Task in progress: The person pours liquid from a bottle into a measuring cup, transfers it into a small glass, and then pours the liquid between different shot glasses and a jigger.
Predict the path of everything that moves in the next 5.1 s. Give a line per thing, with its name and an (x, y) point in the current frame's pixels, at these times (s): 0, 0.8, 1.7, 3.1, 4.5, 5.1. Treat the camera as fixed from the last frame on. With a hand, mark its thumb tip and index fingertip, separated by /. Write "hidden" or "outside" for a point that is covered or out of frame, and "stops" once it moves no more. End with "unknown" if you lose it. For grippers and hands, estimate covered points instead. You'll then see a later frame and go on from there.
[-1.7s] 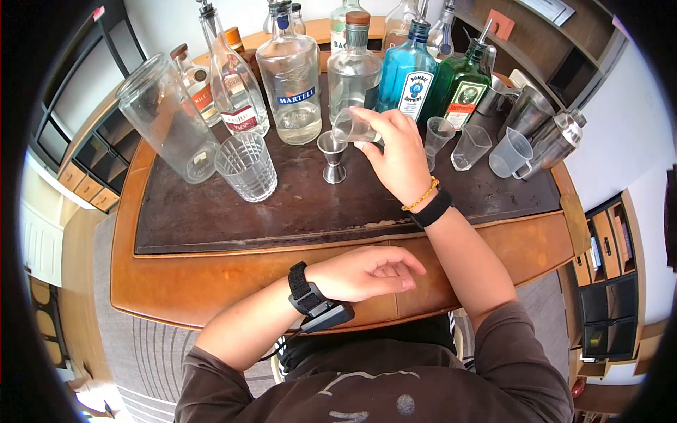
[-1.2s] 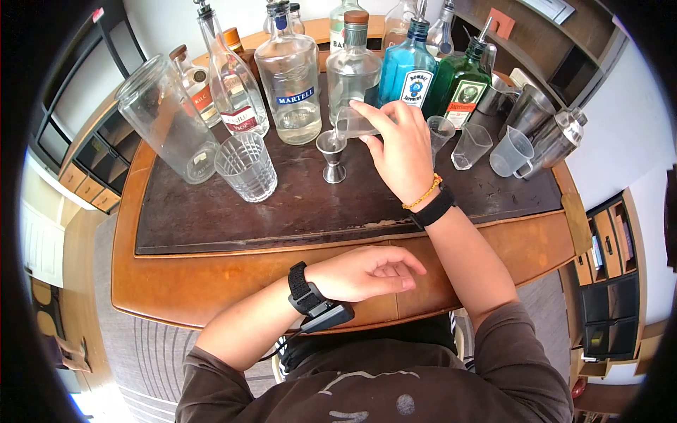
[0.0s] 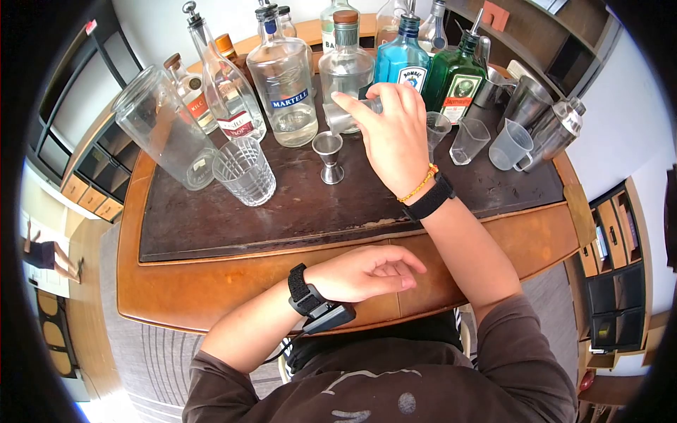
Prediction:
clear plastic hourglass jigger: (358, 113) (382, 154) (385, 148) stops
steel jigger: (330, 159) (330, 159) (320, 159) (199, 177) (213, 140) (327, 155)
left hand: (406, 288)/(421, 271) (337, 183)/(321, 159) (325, 160)/(293, 128) (203, 177)/(184, 139) (216, 147)/(224, 121) (331, 161)/(316, 133)
right hand: (368, 118)/(343, 96) (373, 167)/(396, 142) (389, 194)/(411, 173) unknown

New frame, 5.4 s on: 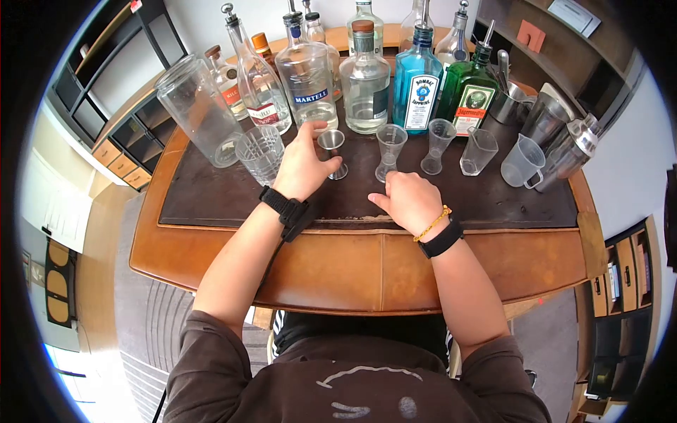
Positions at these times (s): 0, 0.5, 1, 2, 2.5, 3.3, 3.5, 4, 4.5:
left hand: (336, 159)/(323, 126) (402, 179)/(400, 144) (388, 186)/(390, 156) (373, 186)/(390, 157) (369, 195)/(391, 158) (370, 198)/(391, 158) (372, 199)/(390, 156) (286, 173)/(267, 123) (277, 171)/(246, 137)
right hand: (376, 200)/(391, 194) (363, 178)/(387, 182) (368, 178)/(388, 171) (374, 190)/(385, 174) (376, 194)/(380, 179) stops

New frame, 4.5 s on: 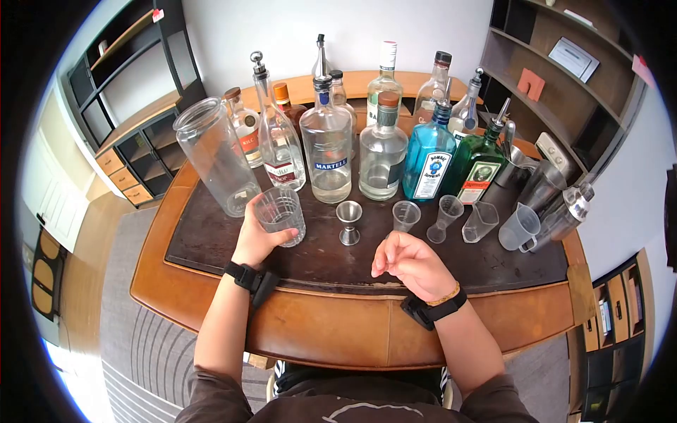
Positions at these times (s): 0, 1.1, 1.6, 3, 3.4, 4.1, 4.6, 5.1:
textured glass tumbler: (280, 217) (311, 194) (321, 189) (326, 181) (328, 180) (283, 205) (296, 215) (296, 215)
left hand: (294, 233)/(264, 193) (311, 218)/(298, 170) (311, 211)/(315, 163) (306, 203)/(329, 152) (307, 202)/(335, 153) (294, 218)/(275, 188) (315, 222)/(288, 171) (356, 225)/(333, 187)
right hand: (390, 271)/(394, 261) (390, 267)/(391, 261) (390, 268)/(389, 263) (385, 272)/(381, 266) (386, 274)/(379, 267) unknown

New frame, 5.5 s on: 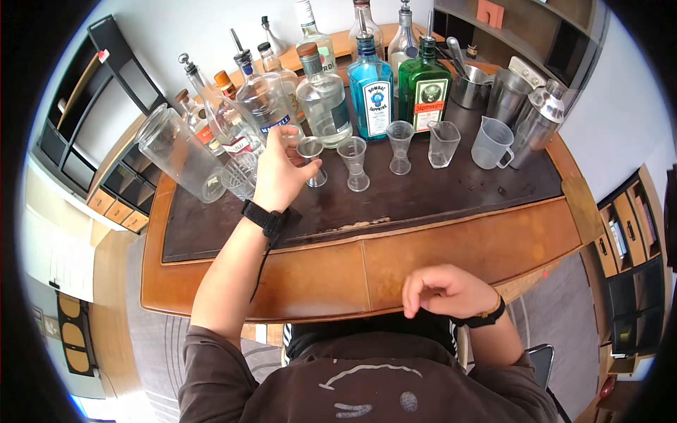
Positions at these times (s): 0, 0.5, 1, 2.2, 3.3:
clear plastic hourglass jigger: (355, 165) (355, 165) (355, 165) (355, 165) (368, 122)
steel jigger: (312, 161) (323, 133) (331, 132) (311, 175) hidden
left hand: (318, 163)/(294, 134) (321, 147)/(319, 114) (321, 140)/(334, 114) (312, 177)/(299, 144) (376, 132)/(370, 97)
right hand: (425, 305)/(415, 310) (456, 327)/(447, 329) unknown

